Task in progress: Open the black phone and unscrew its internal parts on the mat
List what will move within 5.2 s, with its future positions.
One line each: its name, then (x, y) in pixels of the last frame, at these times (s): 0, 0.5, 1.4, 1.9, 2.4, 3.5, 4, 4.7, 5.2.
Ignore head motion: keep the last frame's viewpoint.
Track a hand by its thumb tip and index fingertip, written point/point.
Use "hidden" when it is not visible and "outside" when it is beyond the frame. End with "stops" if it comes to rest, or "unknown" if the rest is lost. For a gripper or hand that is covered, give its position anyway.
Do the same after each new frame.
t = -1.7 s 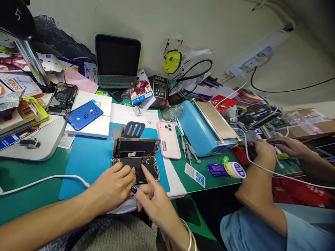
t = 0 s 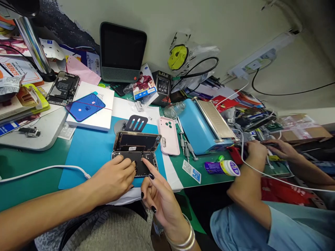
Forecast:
black phone body: (135, 165) (135, 164) (141, 162) (147, 162) (153, 161) (140, 167) stops
phone screen panel: (137, 142) (137, 142) (137, 142) (137, 142) (137, 142) (137, 142) (137, 142) (138, 144) (145, 164)
left hand: (134, 182)/(134, 171) (134, 182)/(134, 171) (149, 157)/(146, 156) unknown
right hand: (149, 173)/(143, 159) (158, 172)/(144, 159) (140, 182)/(144, 161) unknown

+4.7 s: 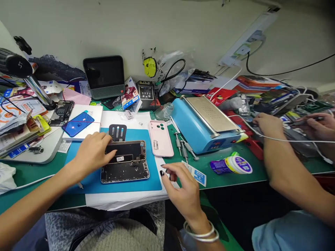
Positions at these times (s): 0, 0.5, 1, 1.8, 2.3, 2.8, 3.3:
phone screen panel: (125, 151) (123, 168) (168, 210) (168, 141) (164, 140) stops
left hand: (116, 148)/(111, 145) (115, 171)/(113, 171) unknown
right hand: (167, 172)/(162, 168) (167, 211)/(163, 200) (178, 210)/(170, 198) (169, 134)/(168, 128) (171, 134)/(171, 128) (170, 183)/(165, 182) (173, 180)/(171, 182)

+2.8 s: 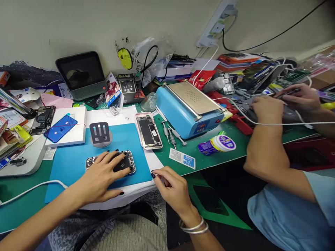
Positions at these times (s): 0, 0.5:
left hand: (120, 190)/(131, 172) (130, 187)/(132, 172)

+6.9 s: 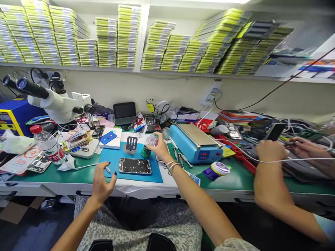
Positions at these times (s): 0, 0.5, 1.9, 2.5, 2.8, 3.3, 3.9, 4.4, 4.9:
green screwdriver bit holder: (146, 152) (149, 146) (151, 148) (152, 148) (152, 149) (152, 149) (153, 150) (153, 150) (153, 147)
green and black screwdriver: hidden hidden (171, 138) (164, 146) stops
left hand: (115, 171)/(111, 163) (139, 152)/(137, 146) (148, 152)/(151, 141) (150, 151)/(152, 142) (151, 151)/(152, 142) (151, 150)/(152, 142) (151, 150)/(152, 142) (151, 151)/(152, 142) (149, 144)/(152, 146)
right hand: (147, 139)/(150, 134) (148, 135)/(149, 132) (165, 137)/(164, 138) (158, 147)/(157, 146) stops

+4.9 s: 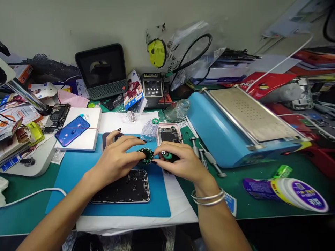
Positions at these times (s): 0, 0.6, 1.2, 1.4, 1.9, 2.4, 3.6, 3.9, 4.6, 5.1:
black phone body: (121, 187) (121, 187) (121, 187) (121, 187) (119, 188) (115, 190) (115, 190) (116, 190) stops
green screwdriver bit holder: (146, 155) (138, 164) stops
green and black screwdriver: (168, 155) (153, 220) outside outside (177, 212) (103, 166) (106, 177) (105, 181) (118, 170) (105, 172)
small metal screwdriver bit: hidden (113, 202) outside outside (144, 218) hidden hidden hidden (105, 179) (96, 180)
left hand: (139, 153)/(145, 158) (106, 211)/(108, 204) outside outside (100, 210)/(102, 174) (93, 204)/(94, 177) (95, 203)/(95, 176) stops
right hand: (154, 158)/(153, 157) (143, 212)/(125, 196) outside outside (177, 206)/(184, 194) (98, 167)/(96, 164) (95, 171)/(105, 177) (97, 178)/(104, 176) (117, 171)/(118, 161) (106, 174)/(99, 165)

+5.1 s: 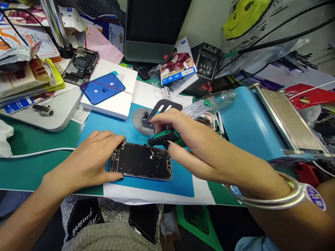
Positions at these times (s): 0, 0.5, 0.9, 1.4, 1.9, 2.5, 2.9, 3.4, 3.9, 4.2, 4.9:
green and black screwdriver: (163, 137) (165, 140) (166, 142) (168, 139) (163, 136) (165, 136) (160, 138) (166, 140) (160, 139) (181, 136) (211, 172)
small metal screwdriver bit: (144, 145) hidden hidden hidden hidden hidden hidden hidden hidden (146, 148) (172, 167)
left hand: (119, 171)/(126, 142) (153, 147)/(160, 137) (157, 148)/(164, 141) (158, 146)/(164, 134) (155, 145)/(160, 138) (155, 146)/(161, 137) (153, 146)/(160, 137) (152, 147)/(158, 135) (151, 147)/(158, 131) (130, 142)/(137, 145) (138, 146)/(136, 147)
right hand: (164, 139)/(150, 127) (179, 145)/(158, 138) (186, 142)/(163, 137) (174, 138)/(170, 129) (180, 135)/(168, 137) (172, 137)/(168, 136) (170, 142)/(160, 140) (166, 141)/(162, 132) (161, 144)/(153, 129) (177, 141)/(177, 125) (211, 174)/(220, 162)

